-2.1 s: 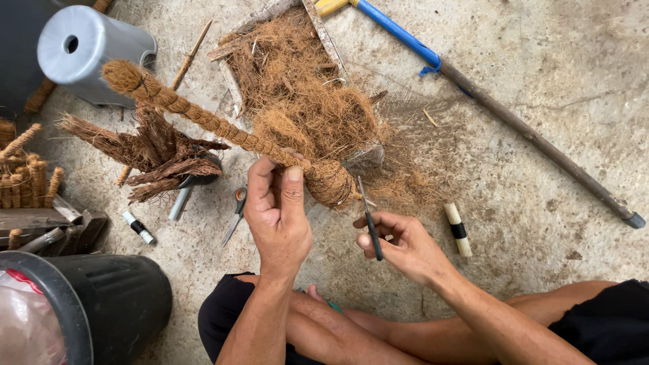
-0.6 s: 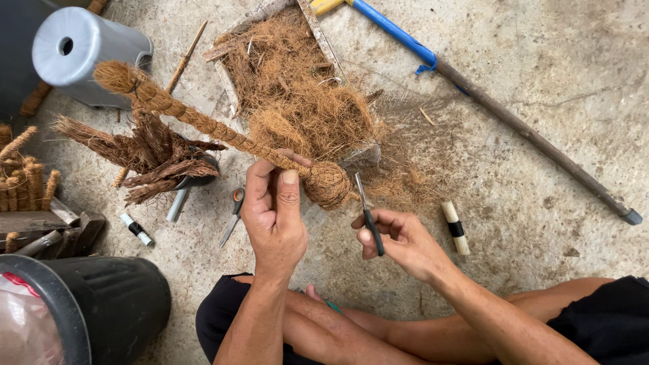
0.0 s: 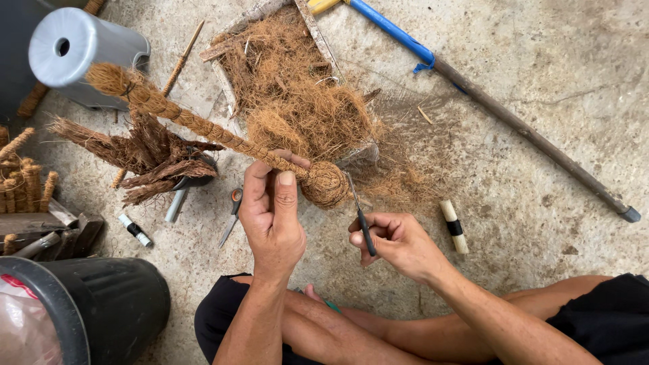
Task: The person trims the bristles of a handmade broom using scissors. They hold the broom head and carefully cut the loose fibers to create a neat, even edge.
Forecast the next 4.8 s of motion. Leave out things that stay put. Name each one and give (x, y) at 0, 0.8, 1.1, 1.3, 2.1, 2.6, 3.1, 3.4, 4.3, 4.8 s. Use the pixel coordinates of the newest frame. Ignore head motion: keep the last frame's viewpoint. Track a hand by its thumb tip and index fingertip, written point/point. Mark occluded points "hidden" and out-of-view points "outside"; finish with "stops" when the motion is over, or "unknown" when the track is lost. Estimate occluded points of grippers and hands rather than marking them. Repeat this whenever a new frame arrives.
black-handled scissors: (361, 215) (369, 213) (365, 220) (363, 223) (364, 215) (368, 216) (365, 212) (368, 214) (376, 205) (369, 213)
left hand: (287, 176)/(286, 156) (287, 170)/(277, 159) (285, 170)/(275, 159) (285, 169)/(274, 160) (293, 173)/(279, 163) stops
right hand: (354, 238)/(349, 236) (359, 236)/(355, 223) (353, 243)/(352, 226) (351, 247)/(352, 227) (352, 239)/(354, 226) (355, 238)/(354, 221) (357, 238)/(357, 224) (359, 239)/(361, 217) (366, 231)/(367, 216) (360, 239)/(361, 217)

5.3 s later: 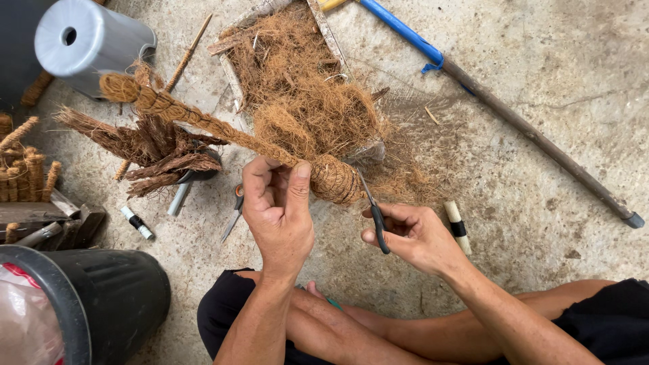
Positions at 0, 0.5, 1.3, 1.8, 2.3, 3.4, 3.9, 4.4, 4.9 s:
coconut fiber wrapped stick with bulb end: (230, 133) (228, 133) (238, 136) (237, 135) (239, 135) (324, 121) (294, 110) (293, 115) (289, 115)
black-handled scissors: (375, 211) (373, 209) (376, 205) (374, 205) (376, 204) (447, 162) (424, 174) (417, 175) (419, 177)
left hand: (304, 169)/(287, 164) (301, 167)/(289, 161) (308, 170)/(297, 162) (310, 170)/(301, 167) (311, 170)/(300, 167) (355, 126)/(345, 137) (346, 127)/(342, 117) (353, 132)/(346, 121) (349, 131)/(343, 120)
right hand: (366, 236)/(365, 215) (365, 237)/(367, 224) (367, 231)/(367, 214) (365, 235)/(368, 219) (370, 235)/(373, 220) (434, 184)/(429, 169) (411, 195)/(419, 177) (403, 198)/(408, 174) (409, 198)/(409, 179)

